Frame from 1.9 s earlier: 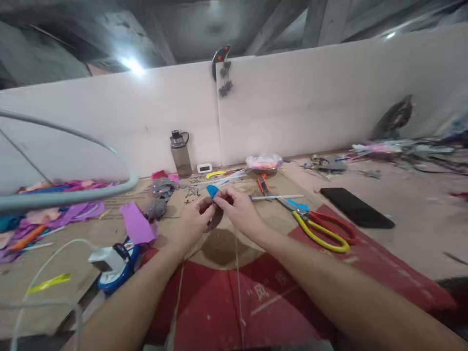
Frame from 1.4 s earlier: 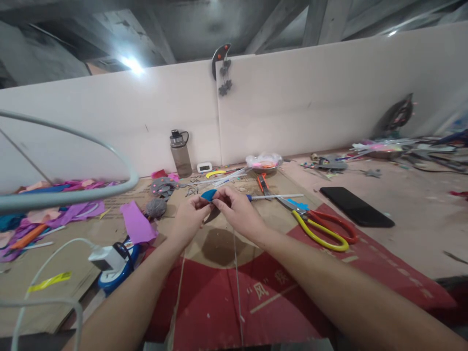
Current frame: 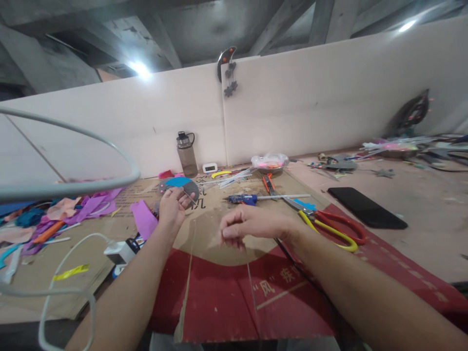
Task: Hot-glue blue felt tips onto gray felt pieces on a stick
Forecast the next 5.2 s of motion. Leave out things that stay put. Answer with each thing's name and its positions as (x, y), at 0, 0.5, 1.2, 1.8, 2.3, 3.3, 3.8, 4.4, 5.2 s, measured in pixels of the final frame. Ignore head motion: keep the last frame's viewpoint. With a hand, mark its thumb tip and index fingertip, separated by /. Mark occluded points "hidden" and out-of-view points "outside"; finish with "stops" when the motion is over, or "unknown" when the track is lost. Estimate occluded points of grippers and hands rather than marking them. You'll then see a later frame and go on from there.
gray felt crescent with blue tip and thin trailing strip: (182, 188) (186, 187) (194, 189) (198, 188) stops
blue hot glue gun with long glue stick: (244, 200) (244, 201) (240, 175) (230, 184) (228, 185) (230, 185) (232, 182) stops
left hand: (184, 188)/(178, 190) (185, 188)/(182, 188) (196, 190)/(190, 194) (200, 190)/(197, 194) (202, 191)/(199, 194) (201, 191)/(198, 193) (200, 190)/(196, 193) stops
right hand: (224, 234)/(223, 243) (245, 205)/(254, 209) (241, 194)/(238, 184) (232, 199)/(228, 191) (232, 201)/(225, 189) (232, 200)/(227, 187) (235, 198)/(230, 184) stops

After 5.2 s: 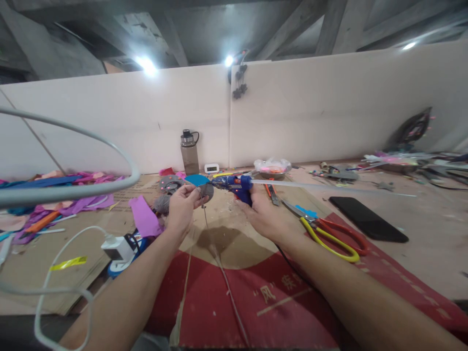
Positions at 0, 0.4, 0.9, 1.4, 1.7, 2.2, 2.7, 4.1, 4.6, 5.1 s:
gray felt crescent with blue tip and thin trailing strip: (201, 185) (201, 185) (200, 185) (201, 185) (203, 185) (212, 190) (217, 194) (222, 196) stops
blue hot glue gun with long glue stick: (239, 183) (240, 182) (240, 182) (241, 185) (239, 203) (267, 206) stops
left hand: (202, 188)/(197, 190) (201, 188)/(197, 189) (201, 188)/(196, 189) (201, 187)/(196, 190) (204, 190)/(200, 190) (211, 195)/(209, 195) (216, 196)/(211, 198) (218, 195)/(217, 196) stops
right hand: (239, 199)/(235, 184) (240, 198)/(236, 183) (241, 197)/(238, 185) (239, 201)/(239, 197) (242, 200)/(246, 204) (224, 197)/(226, 202) (232, 191)/(231, 195) (232, 194)/(235, 198) (232, 196)/(234, 199) (226, 200)/(229, 201)

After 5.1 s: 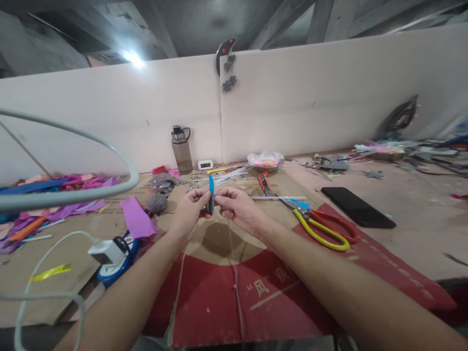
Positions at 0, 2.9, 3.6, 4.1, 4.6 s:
gray felt crescent with blue tip and thin trailing strip: (211, 194) (243, 204) (248, 209) (237, 197) (207, 182)
blue hot glue gun with long glue stick: (255, 202) (255, 202) (255, 202) (255, 202) (242, 189)
left hand: (212, 192)/(210, 196) (240, 200)/(236, 204) (245, 204)/(241, 207) (230, 195)/(227, 199) (202, 182)/(202, 185)
right hand: (217, 197)/(220, 198) (269, 196)/(263, 196) (263, 196)/(261, 199) (252, 190)/(254, 194) (239, 200)/(241, 201)

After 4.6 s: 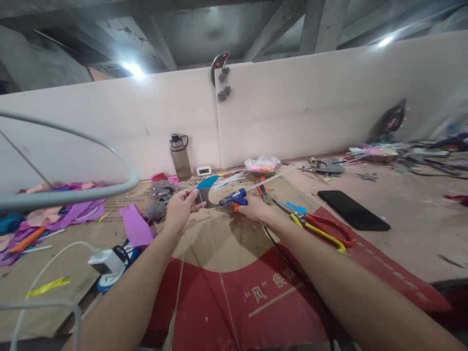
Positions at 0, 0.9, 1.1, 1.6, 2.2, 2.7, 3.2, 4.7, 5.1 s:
gray felt crescent with blue tip and thin trailing strip: (205, 189) (193, 184) (193, 185) (192, 184) (191, 184) (195, 182) stops
blue hot glue gun with long glue stick: (235, 198) (234, 181) (230, 182) (237, 179) (237, 176) (222, 187) (219, 191) (223, 189) (225, 187)
left hand: (199, 190)/(199, 192) (188, 188)/(187, 187) (189, 188)/(187, 188) (188, 188)/(188, 187) (188, 187)/(186, 188) (191, 187)/(190, 186) stops
right hand: (236, 206)/(239, 207) (238, 195)/(232, 187) (236, 195)/(230, 188) (238, 197)/(232, 196) (238, 194)/(232, 191) (229, 200)/(224, 194) (224, 203)/(220, 195) (227, 201)/(224, 191) (228, 199)/(226, 190)

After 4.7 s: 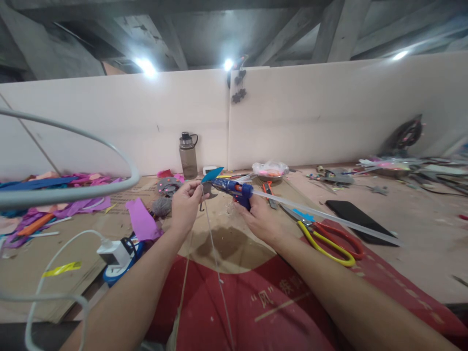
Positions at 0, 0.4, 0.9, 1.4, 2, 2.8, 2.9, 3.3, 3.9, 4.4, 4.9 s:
gray felt crescent with blue tip and thin trailing strip: (208, 180) (207, 179) (207, 179) (208, 180) (217, 184) (222, 186) (222, 187) (223, 188) (224, 190) (228, 190) (228, 191)
blue hot glue gun with long glue stick: (235, 189) (237, 187) (238, 185) (243, 184) (241, 200) stops
left hand: (204, 186)/(204, 184) (202, 185)/(203, 183) (202, 184)/(202, 183) (202, 185)/(202, 184) (211, 190)/(211, 186) (214, 189)/(214, 189) (214, 189)/(213, 190) (216, 191)/(214, 192) (217, 192)/(214, 193) (220, 195)/(220, 191) (220, 193)/(219, 190)
right hand: (237, 201)/(234, 191) (238, 200)/(236, 190) (239, 199)/(238, 193) (239, 199)/(240, 194) (219, 198)/(221, 202) (228, 195)/(230, 201) (229, 194)/(230, 200) (234, 189)/(233, 193) (236, 189)/(233, 194) (237, 186)/(239, 195) (236, 187)/(239, 195)

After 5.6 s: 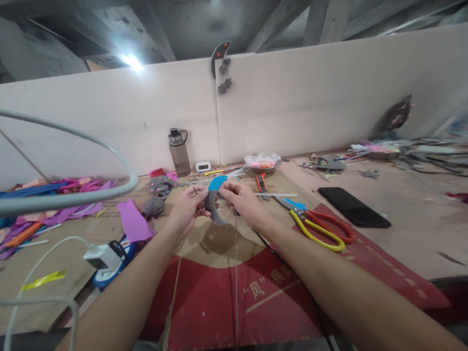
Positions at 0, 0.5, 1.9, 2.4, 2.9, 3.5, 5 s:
gray felt crescent with blue tip and thin trailing strip: (213, 194) (215, 187) (196, 184) (189, 183) (190, 183) (192, 187) (194, 187)
blue hot glue gun with long glue stick: (225, 195) (225, 195) (225, 195) (232, 196) (236, 185) (236, 166) (217, 185)
left hand: (211, 190)/(207, 191) (223, 198)/(222, 191) (199, 185)/(194, 189) (190, 183)/(182, 186) (191, 185)/(184, 187) (193, 187)/(187, 190) (199, 188)/(192, 192)
right hand: (220, 189)/(221, 195) (220, 191)/(217, 194) (212, 206)/(209, 204) (234, 199)/(243, 201) (237, 193)/(237, 195) (232, 184)/(231, 173) (221, 198)/(217, 185)

